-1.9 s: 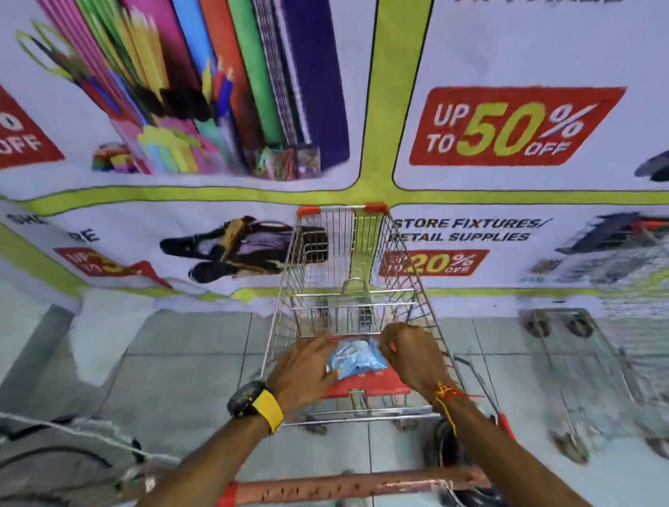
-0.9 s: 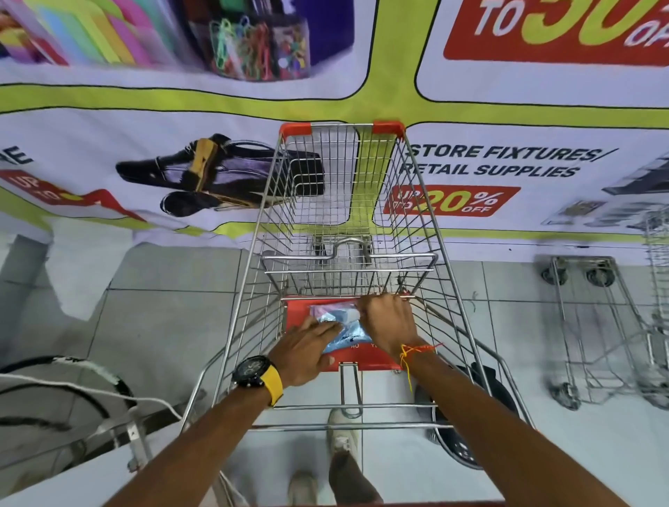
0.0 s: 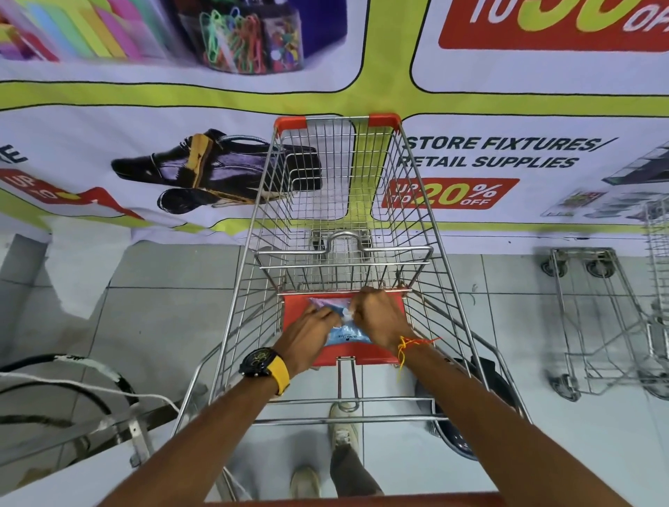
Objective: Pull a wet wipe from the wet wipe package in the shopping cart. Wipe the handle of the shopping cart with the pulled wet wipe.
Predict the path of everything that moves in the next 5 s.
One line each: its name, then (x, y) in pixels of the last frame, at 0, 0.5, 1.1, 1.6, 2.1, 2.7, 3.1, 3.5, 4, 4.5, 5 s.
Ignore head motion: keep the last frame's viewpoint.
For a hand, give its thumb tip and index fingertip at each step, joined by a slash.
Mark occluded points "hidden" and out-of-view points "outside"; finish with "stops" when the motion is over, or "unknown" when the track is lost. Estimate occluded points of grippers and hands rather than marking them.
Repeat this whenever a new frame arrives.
white wet wipe: (348, 313) (345, 317) (341, 321) (329, 317) (315, 371) outside outside outside outside outside outside
left hand: (319, 330)/(340, 320) (329, 329)/(337, 323) (327, 323)/(332, 322) (309, 320)/(319, 318) (294, 376)/(301, 375) outside outside outside outside outside (181, 486)/(195, 468)
right hand: (362, 318)/(352, 314) (356, 312)/(355, 305) (360, 323)/(365, 309) (364, 328)/(353, 313) (338, 378)/(337, 373) outside outside outside outside outside outside/(285, 493)

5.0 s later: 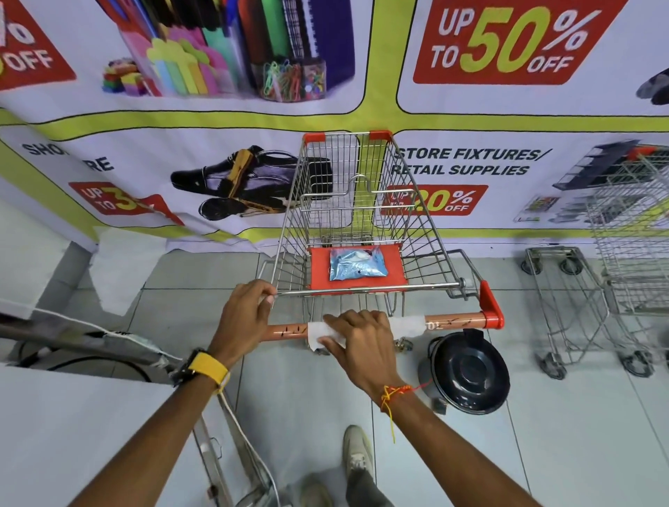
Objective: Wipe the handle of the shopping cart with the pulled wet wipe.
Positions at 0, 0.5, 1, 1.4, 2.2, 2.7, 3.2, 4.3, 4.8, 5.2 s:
white wet wipe: (364, 328) (334, 331) (344, 330) (345, 330) (446, 323) (331, 330) (401, 323) (454, 319) (344, 327) (381, 324)
right hand: (322, 339)/(328, 320) (288, 327)/(298, 331) (303, 332)/(308, 319) (307, 338)/(300, 320) (414, 325)/(413, 310) (290, 332)/(290, 321) (359, 323)/(359, 313) (418, 311)/(412, 313) (303, 326)/(300, 318) (341, 326)/(338, 316)

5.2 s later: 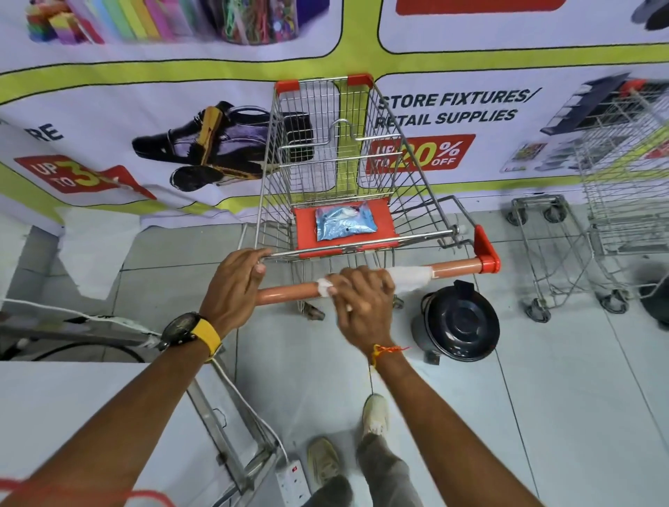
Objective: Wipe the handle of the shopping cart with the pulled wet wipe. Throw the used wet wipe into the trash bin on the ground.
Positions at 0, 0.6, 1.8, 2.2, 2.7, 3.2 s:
white wet wipe: (378, 280) (563, 274) (628, 308) (596, 308) (529, 287) (521, 303)
left hand: (260, 260)/(269, 253) (373, 259)/(362, 235) (542, 240)/(521, 231) (555, 236)/(525, 228) (543, 242)/(522, 229) (552, 243)/(528, 225)
right hand: (337, 285)/(333, 276) (571, 253)/(558, 244) (619, 313)/(618, 311) (594, 313)/(595, 306) (549, 327)/(541, 303) (554, 308)/(545, 289)

